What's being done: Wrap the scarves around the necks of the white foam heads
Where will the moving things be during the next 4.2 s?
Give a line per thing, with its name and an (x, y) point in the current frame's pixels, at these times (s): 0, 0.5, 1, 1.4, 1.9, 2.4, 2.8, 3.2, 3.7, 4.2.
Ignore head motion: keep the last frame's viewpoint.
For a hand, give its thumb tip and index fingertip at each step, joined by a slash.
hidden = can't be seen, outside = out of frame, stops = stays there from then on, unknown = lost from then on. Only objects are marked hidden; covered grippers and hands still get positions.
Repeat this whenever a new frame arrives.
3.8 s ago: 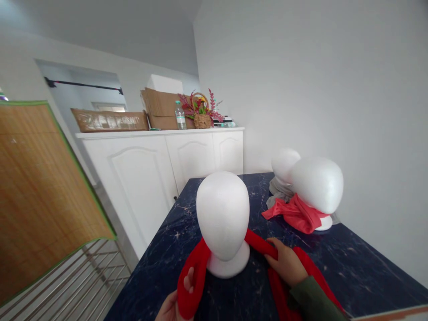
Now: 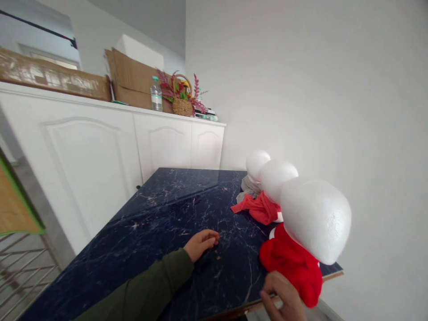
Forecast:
white foam head: (313, 221) (313, 221) (313, 221) (313, 221) (313, 221) (313, 221) (313, 221) (313, 221) (306, 218) (203, 182)
red scarf: (292, 263) (292, 263) (292, 263) (292, 263) (292, 263) (292, 263) (292, 263) (292, 263) (286, 264) (202, 224)
left hand: (217, 240)/(219, 237) (193, 230)/(198, 224) (189, 244)/(199, 225) (189, 245)/(199, 225) (190, 248)/(200, 226) (187, 247)/(198, 226) (196, 242)/(200, 231) (246, 258)/(250, 245) (282, 259)/(269, 231) (190, 210)/(188, 201)
right hand: (264, 297)/(268, 304) (186, 226)/(179, 243) (187, 238)/(181, 238) (190, 240)/(183, 238) (189, 244)/(182, 240) (189, 244)/(180, 243) (249, 320)/(244, 316) (342, 266)/(347, 261) (299, 270)/(295, 260) (208, 211)/(213, 203)

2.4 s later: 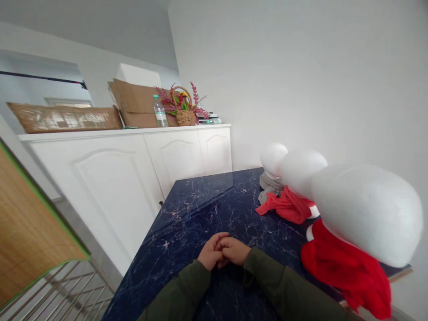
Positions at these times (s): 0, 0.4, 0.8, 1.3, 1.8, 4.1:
white foam head: (364, 216) (364, 216) (364, 216) (348, 208) (223, 187) (222, 190)
red scarf: (344, 267) (344, 267) (344, 267) (336, 265) (231, 232) (256, 219)
left hand: (222, 259)/(228, 235) (230, 252)/(231, 240) (290, 265)/(289, 249) (333, 262)/(307, 230) (216, 219)/(212, 210) (188, 220)/(177, 215)
right hand: (223, 255)/(214, 255) outside (415, 263)/(419, 255) (354, 270)/(344, 258) (235, 217)/(237, 208) (270, 200)/(272, 195)

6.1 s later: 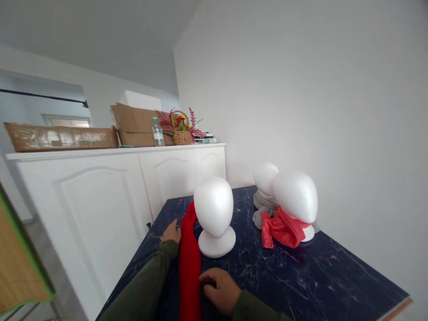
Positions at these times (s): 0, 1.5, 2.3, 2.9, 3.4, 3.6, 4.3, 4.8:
white foam head: (215, 214) (153, 207) (160, 207) stops
white foam head: (295, 199) (295, 199) (295, 199) (295, 197) (289, 195) (290, 194) (240, 216) (244, 226)
coral pink scarf: (283, 229) (283, 229) (283, 229) (284, 228) (279, 226) (277, 225) (212, 249) (212, 252)
left hand: (182, 226)/(181, 222) (169, 229)/(148, 229) (203, 265)/(201, 249) (191, 266)/(194, 257) (191, 265)/(192, 256) (190, 261)/(190, 251) (193, 258)/(195, 249) unknown
right hand: (209, 288)/(201, 278) (226, 249)/(227, 233) (247, 238)/(243, 233) (304, 226)/(311, 227) (304, 227)/(305, 227) (304, 228)/(304, 229) (259, 254)/(257, 254) (265, 257)/(264, 256)

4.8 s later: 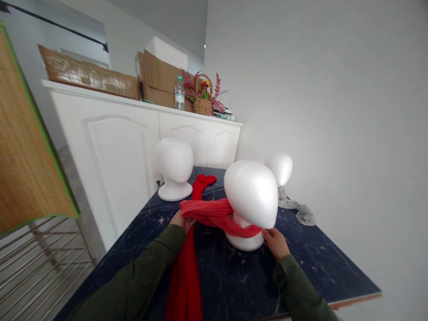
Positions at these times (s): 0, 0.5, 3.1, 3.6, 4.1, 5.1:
white foam head: (250, 199) (250, 199) (250, 199) (240, 197) (132, 186) (148, 185)
coral pink scarf: (215, 215) (217, 218) (207, 210) stops
right hand: (261, 230)/(260, 230) (257, 231)/(258, 229) (270, 243)/(269, 230) (263, 234)/(260, 217) (257, 233)/(251, 221) (286, 201)/(289, 197)

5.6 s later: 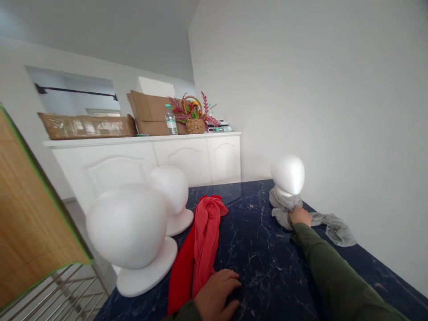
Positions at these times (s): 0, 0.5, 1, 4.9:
white foam head: (288, 176) (283, 192) (276, 250) (276, 250)
gray scarf: (289, 210) (289, 240) outside (210, 306)
left hand: (233, 307)/(242, 288) (234, 298)/(240, 278) outside (215, 223)/(215, 218)
right hand: (288, 211)/(293, 210) (302, 230)/(300, 226) outside/(290, 299) outside

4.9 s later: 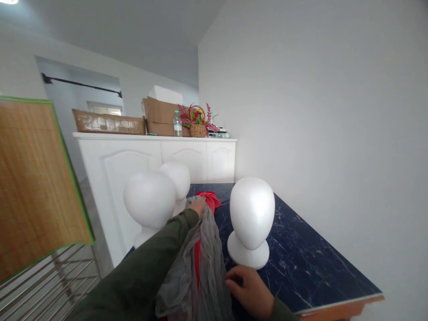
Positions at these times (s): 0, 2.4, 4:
gray scarf: (204, 259) (199, 227) (199, 227)
left hand: (212, 204)/(211, 201) (236, 242)/(240, 241) (232, 246)/(236, 244)

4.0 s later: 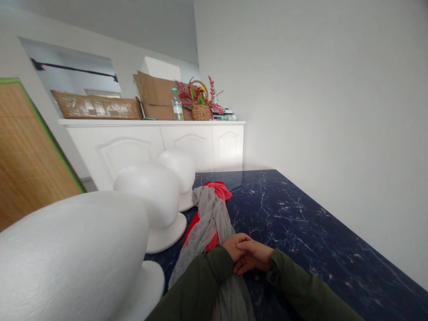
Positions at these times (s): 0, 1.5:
left hand: (250, 249)/(254, 246) outside
right hand: (235, 245)/(229, 257) (239, 240)/(236, 250)

